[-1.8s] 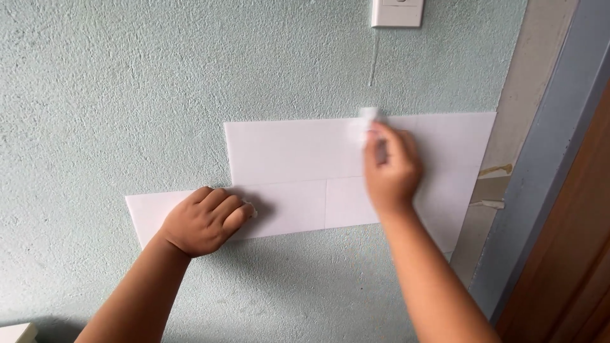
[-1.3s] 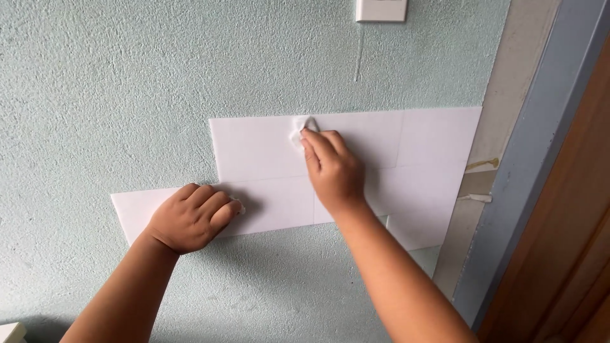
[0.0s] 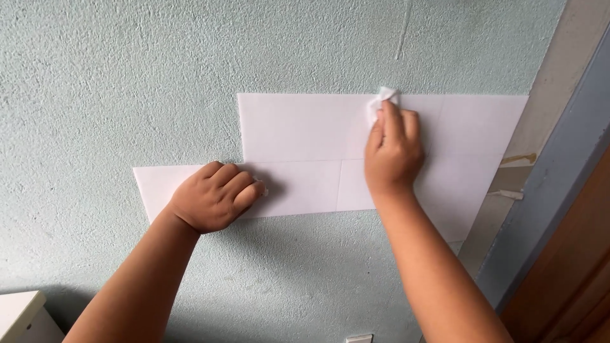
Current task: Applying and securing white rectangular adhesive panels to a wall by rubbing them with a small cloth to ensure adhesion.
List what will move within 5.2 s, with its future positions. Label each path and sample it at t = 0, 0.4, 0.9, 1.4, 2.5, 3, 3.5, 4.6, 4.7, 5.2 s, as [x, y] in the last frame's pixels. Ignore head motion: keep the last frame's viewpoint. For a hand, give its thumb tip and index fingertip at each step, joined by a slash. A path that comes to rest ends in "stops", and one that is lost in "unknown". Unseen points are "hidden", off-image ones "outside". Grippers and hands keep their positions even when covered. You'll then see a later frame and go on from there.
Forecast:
white wiping tissue: [383, 103] [366, 114] [336, 145] [413, 121] [438, 118] [425, 176] [432, 145] [299, 145] [293, 141] [304, 133]
right hand: [385, 113]/[385, 104] [377, 123]/[372, 116] [344, 154]/[340, 148] [420, 128]/[418, 124] [448, 120]/[451, 121] [429, 177]/[430, 179] [438, 146]/[437, 149] [307, 150]/[301, 157] [301, 146]/[299, 150] [305, 141]/[304, 141]

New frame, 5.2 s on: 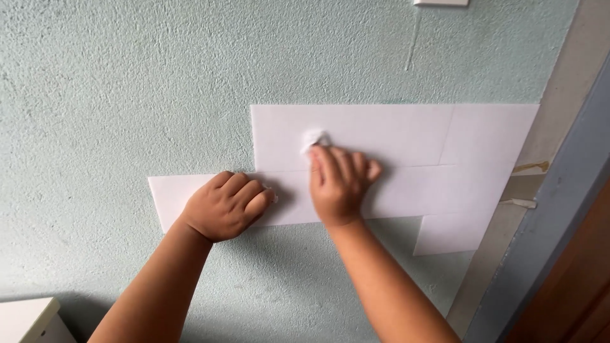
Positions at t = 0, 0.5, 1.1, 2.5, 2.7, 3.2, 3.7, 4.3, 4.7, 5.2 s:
white wiping tissue: [315, 143] [335, 116] [261, 102] [259, 111] [296, 117] [420, 109] [315, 116] [337, 126] [331, 142] [358, 146]
right hand: [315, 151]/[314, 151] [336, 123]/[337, 123] [266, 104]/[270, 112] [260, 116]/[266, 119] [294, 120]/[300, 125] [425, 115]/[427, 123] [316, 118]/[317, 126] [337, 131]/[338, 142] [333, 145]/[334, 155] [362, 152]/[359, 162]

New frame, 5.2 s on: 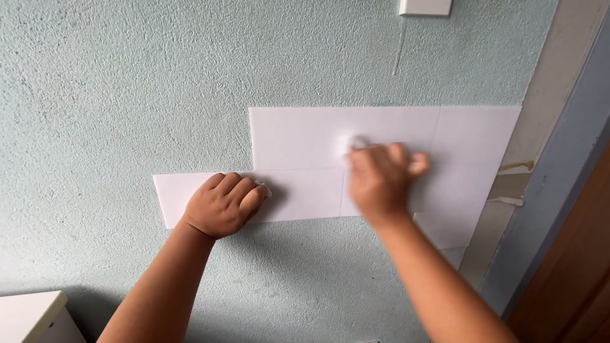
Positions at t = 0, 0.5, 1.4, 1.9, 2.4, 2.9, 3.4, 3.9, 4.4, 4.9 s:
white wiping tissue: [353, 146] [368, 158] [360, 175] [450, 168] [448, 155] [454, 160] [438, 160] [425, 159] [432, 160] [443, 124]
right hand: [356, 152]/[354, 161] [372, 161]/[370, 168] [362, 177]/[365, 182] [453, 173]/[451, 170] [453, 160]/[451, 161] [464, 163]/[460, 162] [449, 165]/[446, 163] [437, 157]/[435, 158] [438, 163]/[434, 163] [444, 126]/[454, 116]

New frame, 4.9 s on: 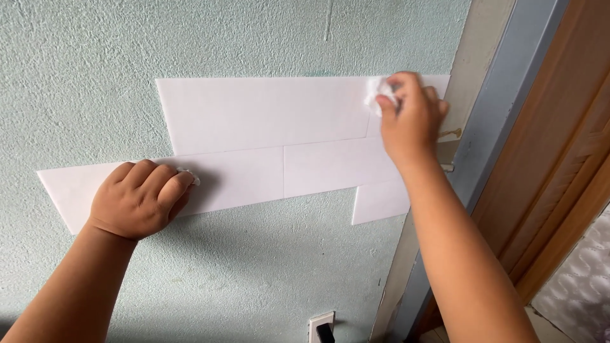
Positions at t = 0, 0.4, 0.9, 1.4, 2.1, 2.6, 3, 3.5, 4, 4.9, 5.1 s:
white wiping tissue: [379, 95] [367, 169] [370, 151] [364, 203] [412, 181] [392, 181] [416, 181] [379, 215] [362, 193] [361, 217] [368, 180]
right hand: [381, 97]/[389, 87] [378, 179]/[371, 173] [374, 155]/[375, 153] [363, 209]/[367, 211] [415, 178]/[417, 180] [392, 184]/[393, 181] [423, 186]/[423, 182] [380, 219]/[380, 216] [367, 198]/[366, 195] [368, 223]/[365, 221] [377, 185]/[375, 185]

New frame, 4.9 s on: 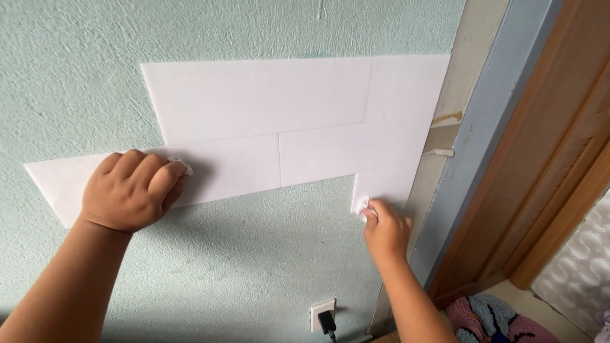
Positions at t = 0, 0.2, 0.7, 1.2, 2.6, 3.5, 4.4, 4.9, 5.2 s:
white wiping tissue: [362, 207] [369, 168] [353, 170] [341, 149] [324, 167] [331, 126] [306, 154] [309, 113] [298, 176]
right hand: [369, 212]/[367, 210] [378, 173]/[376, 173] [358, 177]/[359, 173] [346, 156]/[347, 155] [328, 173]/[331, 172] [341, 132]/[341, 132] [309, 157]/[311, 163] [316, 117]/[313, 126] [300, 183]/[303, 181]

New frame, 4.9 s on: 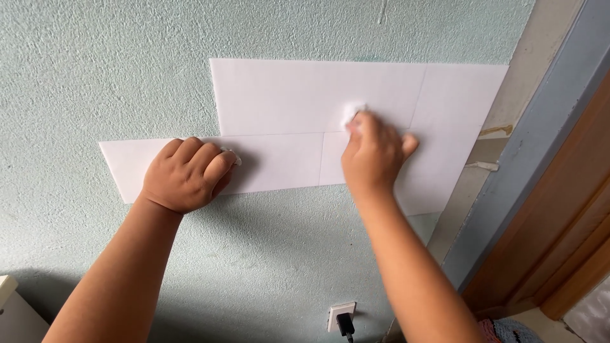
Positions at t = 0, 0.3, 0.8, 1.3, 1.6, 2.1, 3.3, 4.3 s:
white wiping tissue: [353, 115] [333, 175] [325, 175] [321, 149] [315, 216] [330, 302] [284, 302] outside
small crumpled white paper wad: [234, 156] [235, 157] [235, 157] [234, 157] [234, 152] [254, 312] [286, 305] [273, 294]
left hand: [229, 160]/[223, 159] [229, 158]/[223, 158] [229, 160]/[224, 159] [228, 159]/[222, 160] [230, 152]/[228, 153] [244, 318]/[260, 303] [283, 316]/[297, 297] outside
right hand: [359, 119]/[354, 128] [334, 182]/[337, 180] [327, 179]/[325, 183] [325, 155]/[322, 160] [317, 213]/[318, 211] [328, 295]/[323, 275] [290, 318]/[290, 303] [273, 303]/[262, 287]

